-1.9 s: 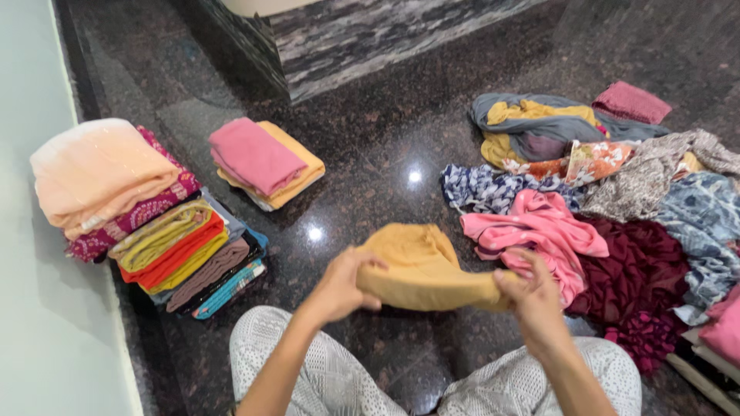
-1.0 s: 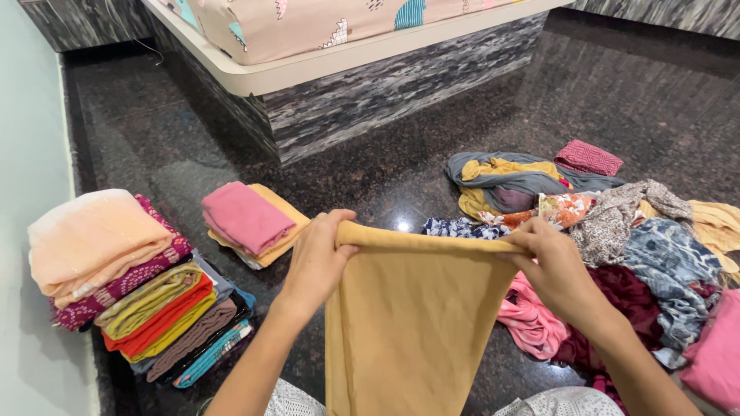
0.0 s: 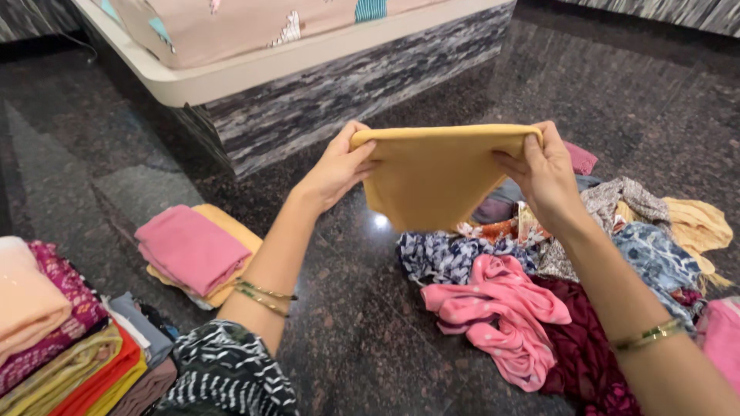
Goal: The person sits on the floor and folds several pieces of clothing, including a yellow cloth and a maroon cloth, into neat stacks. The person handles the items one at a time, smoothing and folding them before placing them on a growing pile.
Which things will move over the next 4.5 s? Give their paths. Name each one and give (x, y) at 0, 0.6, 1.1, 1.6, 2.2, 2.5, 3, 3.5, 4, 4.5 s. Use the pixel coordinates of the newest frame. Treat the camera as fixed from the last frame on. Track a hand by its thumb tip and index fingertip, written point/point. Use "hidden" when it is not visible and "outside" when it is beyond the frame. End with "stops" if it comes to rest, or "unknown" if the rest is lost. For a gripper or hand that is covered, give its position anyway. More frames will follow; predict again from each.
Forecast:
mustard yellow cloth: (439, 171) (341, 341) (324, 360) (352, 369) (350, 369) (349, 371) (353, 376) (365, 379) (345, 382) (343, 383)
left hand: (374, 142)/(373, 141) (255, 368)/(256, 364) (325, 394)/(302, 356) (365, 380)/(353, 366) (360, 357)/(368, 355) (365, 347)/(378, 348) (404, 363)/(404, 353) (342, 400)/(331, 362) (300, 412)/(287, 384) (307, 415)/(298, 382)
right hand: (530, 134)/(520, 137) outside (373, 357)/(371, 329) (429, 401)/(445, 406) (428, 378)/(439, 358) (441, 397)/(447, 387) (442, 376)/(449, 376) (437, 366)/(433, 358) (372, 399)/(367, 351) (386, 359)/(386, 351)

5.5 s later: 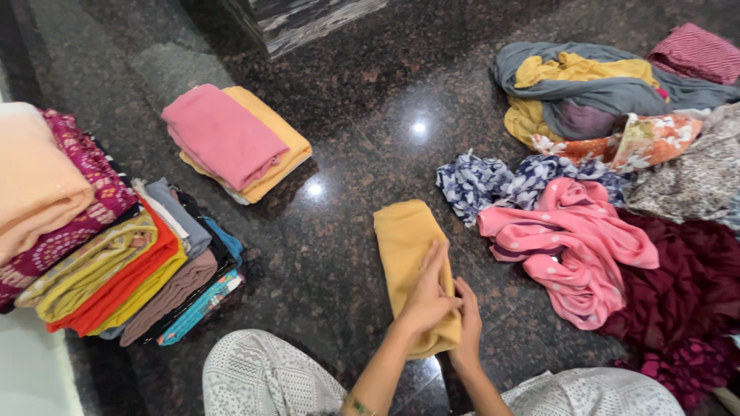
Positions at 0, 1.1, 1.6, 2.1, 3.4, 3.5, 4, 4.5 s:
mustard yellow cloth: (414, 272) (388, 285) (341, 238) (233, 112) (254, 122) (252, 124) (249, 124) (233, 107)
left hand: (455, 297)/(441, 242) (323, 279)/(369, 259) (258, 219)/(296, 202) (175, 95)/(172, 100) (255, 165)/(248, 145) (261, 166)/(256, 147) (247, 158)/(230, 135) (247, 150)/(231, 128)
right hand: (447, 303)/(455, 283) (469, 299)/(460, 274) (370, 271)/(370, 248) (255, 132)/(263, 127) (238, 94)/(245, 101) (235, 97)/(239, 100) (201, 127)/(190, 99) (247, 147)/(239, 121)

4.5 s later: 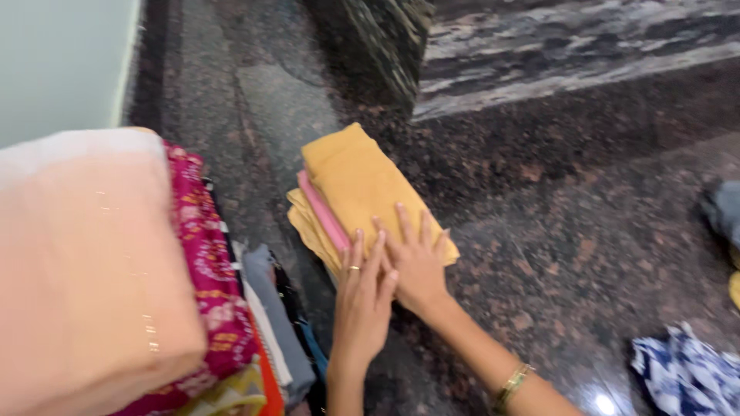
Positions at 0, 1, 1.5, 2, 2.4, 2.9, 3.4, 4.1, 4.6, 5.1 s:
mustard yellow cloth: (370, 191) (371, 244) stops
left hand: (392, 275)/(378, 236) outside outside outside outside outside outside outside outside unknown
right hand: (376, 252)/(377, 216) outside outside outside unknown

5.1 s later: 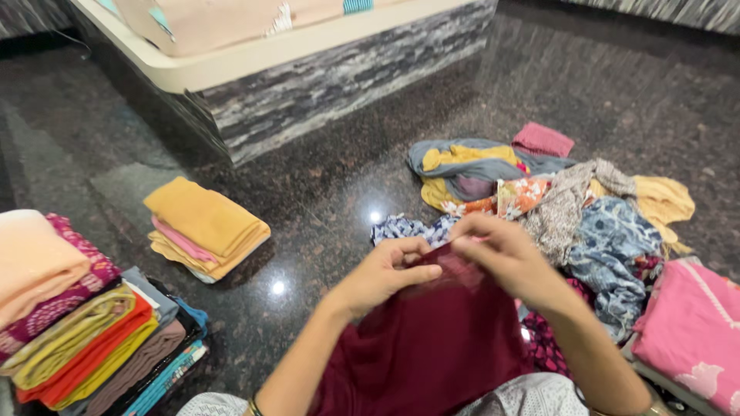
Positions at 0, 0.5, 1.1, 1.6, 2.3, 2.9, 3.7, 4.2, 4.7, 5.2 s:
sheer maroon cloth: (434, 341) (442, 301) (332, 394) (371, 413) outside (343, 397) outside outside (336, 394) outside
left hand: (438, 269)/(441, 266) (292, 205)/(284, 209) (354, 264)/(353, 257) (330, 293)/(333, 250) (331, 295)/(337, 288) (180, 193)/(185, 193) (359, 279)/(367, 280) (223, 222)/(234, 223) (191, 238)/(198, 240) (338, 268)/(344, 285)
right hand: (457, 243)/(452, 245) (664, 107)/(654, 122) (401, 254)/(391, 241) (423, 269)/(411, 256) (427, 284)/(420, 274) (441, 329)/(444, 325) (367, 284)/(370, 294) (441, 354)/(447, 341) (413, 278)/(419, 285) (398, 307)/(397, 309)

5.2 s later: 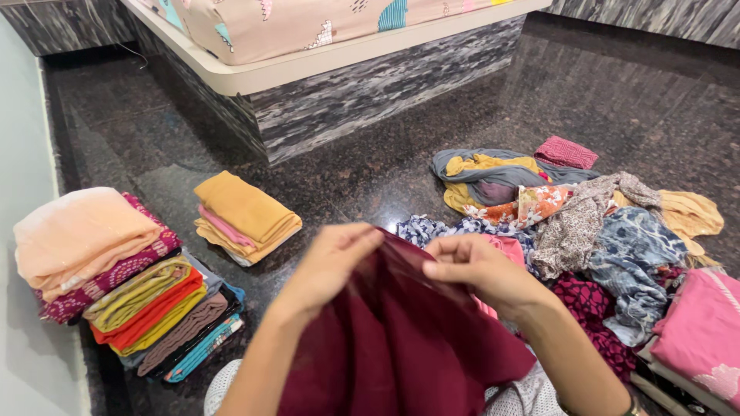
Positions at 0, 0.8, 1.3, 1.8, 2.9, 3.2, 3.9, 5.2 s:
sheer maroon cloth: (399, 341) (384, 334) (402, 346) (376, 325) (426, 390) (411, 389) (431, 400) (399, 383)
left hand: (378, 236)/(381, 252) (245, 204)/(261, 212) (391, 270)/(394, 255) (255, 200)/(265, 197) (396, 300)/(381, 309) (349, 281)/(331, 309) (393, 325)/(398, 302) (405, 309)/(392, 318)
right hand: (428, 268)/(427, 273) (494, 269)/(488, 263) (426, 261)/(423, 264) (543, 355)/(515, 325) (411, 327)/(406, 310) (463, 357)/(466, 350) (426, 309)/(421, 304) (422, 334)/(419, 308)

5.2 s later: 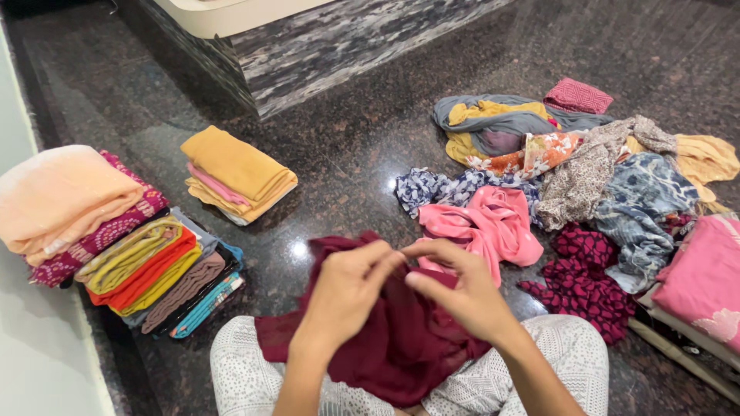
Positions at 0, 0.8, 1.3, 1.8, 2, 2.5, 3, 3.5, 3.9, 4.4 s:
sheer maroon cloth: (393, 329) (377, 312) (394, 327) (393, 333) (388, 316) (358, 311) (375, 267) (439, 255) (419, 305) (413, 318)
left hand: (398, 257)/(385, 266) (279, 230)/(286, 250) (335, 256)/(326, 258) (399, 264)/(391, 269) (338, 243)/(343, 253) (240, 219)/(251, 221) (256, 167)/(264, 176) (421, 183)/(431, 179) (392, 245)/(393, 213) (408, 247)/(400, 227)
right hand: (417, 282)/(414, 255) (488, 242)/(486, 234) (427, 270)/(429, 282) (439, 274)/(440, 264) (485, 243)/(487, 238) (476, 279)/(473, 265) (474, 152)/(470, 150) (440, 102)/(424, 92) (405, 226)/(417, 206) (416, 263)/(428, 241)

